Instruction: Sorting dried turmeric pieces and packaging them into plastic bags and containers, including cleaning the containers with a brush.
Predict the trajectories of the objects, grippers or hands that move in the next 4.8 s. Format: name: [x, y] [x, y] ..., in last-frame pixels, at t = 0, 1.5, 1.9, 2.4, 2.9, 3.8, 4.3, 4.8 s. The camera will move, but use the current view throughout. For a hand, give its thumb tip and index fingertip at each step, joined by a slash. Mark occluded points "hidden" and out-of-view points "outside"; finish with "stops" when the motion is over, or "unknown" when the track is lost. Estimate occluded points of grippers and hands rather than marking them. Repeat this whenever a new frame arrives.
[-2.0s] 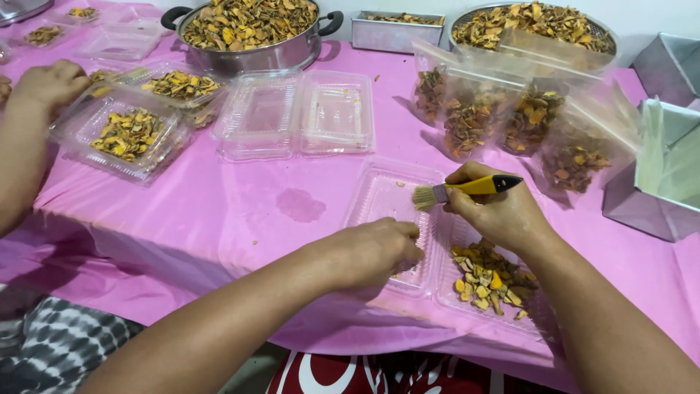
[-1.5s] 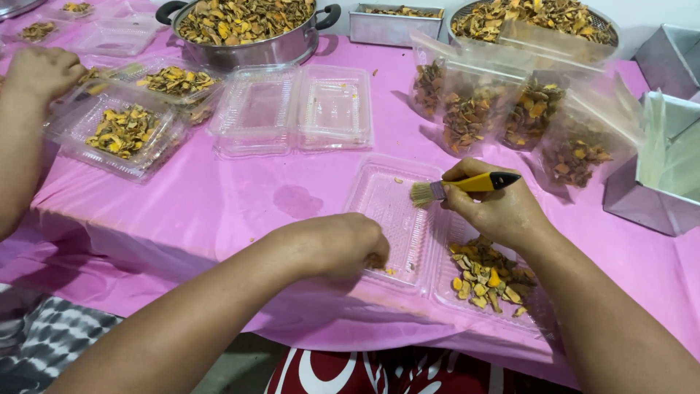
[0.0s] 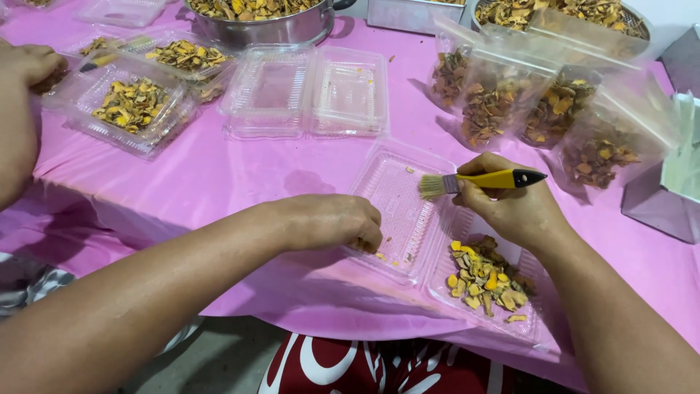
yellow-handled brush: [481, 182] [480, 195] [539, 144] [533, 149] [541, 146] [535, 149] [527, 154] [524, 156]
open clear clamshell container: [437, 233] [453, 231] stops
pinch of dried turmeric pieces: [364, 245] [392, 175] [427, 201] [489, 244] hidden hidden hidden hidden
left hand: [365, 250]/[358, 254] [393, 171]/[392, 161] [430, 201]/[429, 182] [499, 244]/[512, 242] [444, 192]/[463, 198] [405, 169]/[402, 168] [386, 231]/[380, 241] [383, 247]/[377, 247]
right hand: [460, 188]/[456, 171] [454, 204]/[447, 192] [519, 136]/[512, 127] [512, 142]/[505, 132] [519, 141]/[512, 130] [510, 144]/[505, 134] [500, 149]/[497, 138] [496, 152]/[491, 138]

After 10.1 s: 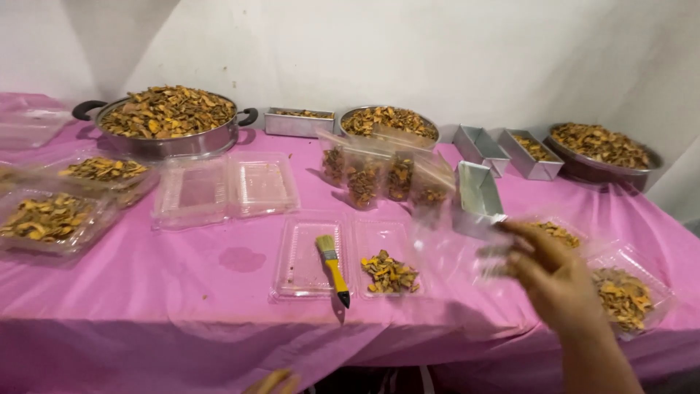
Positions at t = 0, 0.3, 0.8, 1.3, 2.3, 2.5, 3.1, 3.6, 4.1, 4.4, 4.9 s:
small clear plastic bag: [459, 254] [369, 377] outside outside outside outside outside outside outside stops
left hand: [306, 384]/[317, 370] [424, 384]/[421, 353] [386, 387]/[385, 347] outside/[370, 349] outside/[377, 354] outside/[375, 354] outside/[383, 373] outside/[366, 360] outside/[365, 373] outside/[369, 373] outside/[368, 385]
right hand: [508, 259]/[495, 230] [435, 392]/[410, 367] [414, 387]/[390, 358] [391, 390]/[368, 354] outside/[369, 375] outside/[399, 393] outside outside/[350, 393] outside/[352, 388] outside outside

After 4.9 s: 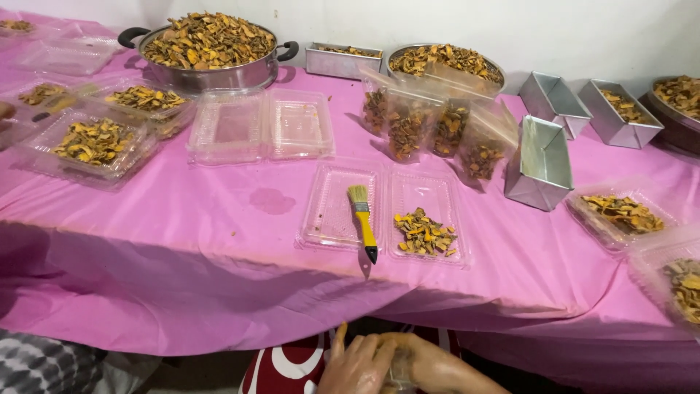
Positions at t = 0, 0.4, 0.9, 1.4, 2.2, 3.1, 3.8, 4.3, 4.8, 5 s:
small clear plastic bag: [396, 370] [336, 333] [300, 316] [309, 315] [393, 183] [421, 195] [422, 190] [419, 173] [392, 139] [347, 131]
handful of dried turmeric pieces: hidden hidden hidden hidden [428, 217] [432, 197] [431, 195] [421, 178] [389, 172] [352, 149]
left hand: [390, 387]/[392, 337] [351, 352]/[335, 296] [317, 333]/[296, 278] [323, 338]/[304, 281] [386, 205]/[396, 156] [409, 202]/[421, 176] [412, 200]/[420, 175] [423, 203]/[424, 158] [414, 163]/[389, 111] [358, 120]/[349, 99]
right hand: [393, 373]/[372, 356] [459, 287]/[444, 286] [481, 195]/[475, 194] [478, 221]/[479, 174] [425, 218]/[417, 204] [432, 194]/[434, 183] [434, 204]/[427, 182] [431, 176]/[429, 161] [459, 158]/[449, 135] [410, 244]/[382, 213]

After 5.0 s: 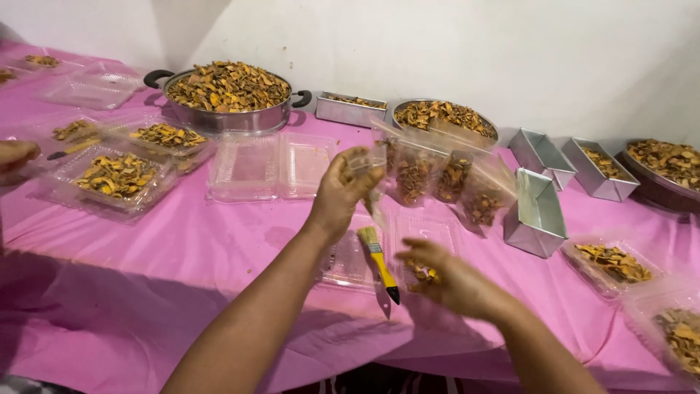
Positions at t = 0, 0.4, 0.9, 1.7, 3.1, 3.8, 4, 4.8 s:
yellow-handled brush: [378, 263] [401, 232] [451, 232] stops
small clear plastic bag: [369, 181] [342, 176] [346, 197] [386, 238] [430, 238] [390, 182] [391, 200] [425, 237]
handful of dried turmeric pieces: [372, 197] [348, 186] [348, 207] hidden hidden hidden hidden hidden
handful of dried turmeric pieces: hidden hidden hidden [414, 270] [435, 239] [386, 188] hidden hidden
handful of dried turmeric pieces: hidden hidden hidden hidden hidden [442, 274] [434, 274] [432, 233]
left hand: [381, 173]/[370, 152] [321, 146]/[340, 146] [355, 173]/[343, 169] [378, 252]/[394, 208] [431, 258]/[431, 209] [413, 206]/[383, 163] [406, 231]/[388, 179] [414, 251]/[422, 218]
right hand: [422, 287]/[394, 257] [425, 245]/[413, 227] [486, 233]/[489, 233] [412, 274]/[403, 267] [439, 234]/[441, 222] [447, 287]/[434, 261] [434, 288]/[426, 272] [431, 241]/[434, 212]

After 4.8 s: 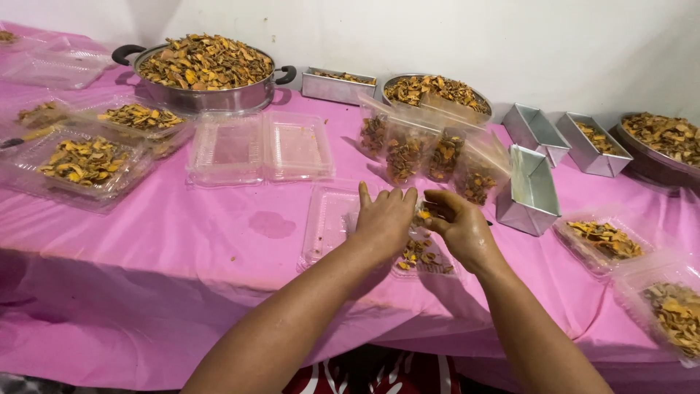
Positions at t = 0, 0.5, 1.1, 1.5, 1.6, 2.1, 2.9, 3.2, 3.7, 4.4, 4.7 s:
small clear plastic bag: [417, 219] [419, 212] [418, 202] [417, 210] [414, 207] [412, 214] [423, 198] [424, 213] [393, 214] [410, 215] [416, 215]
pinch of dried turmeric pieces: hidden hidden hidden hidden hidden hidden hidden [431, 255] [420, 246] [412, 244] [431, 211]
left hand: [405, 234]/[413, 200] [419, 239]/[419, 192] [426, 232]/[414, 175] [430, 241]/[423, 181] [426, 235]/[416, 176] [421, 236]/[425, 186] [425, 233]/[419, 169] [420, 240]/[424, 179] [388, 236]/[392, 178] [399, 237]/[409, 183] [405, 240]/[412, 182]
right hand: [423, 223]/[426, 192] [427, 211]/[426, 200] [433, 217]/[430, 183] [427, 210]/[416, 203] [431, 200]/[420, 190] [403, 222]/[402, 219] [422, 216]/[424, 198] [419, 232]/[414, 221] [419, 265]/[410, 241] [411, 256]/[407, 246] [433, 216]/[431, 197]

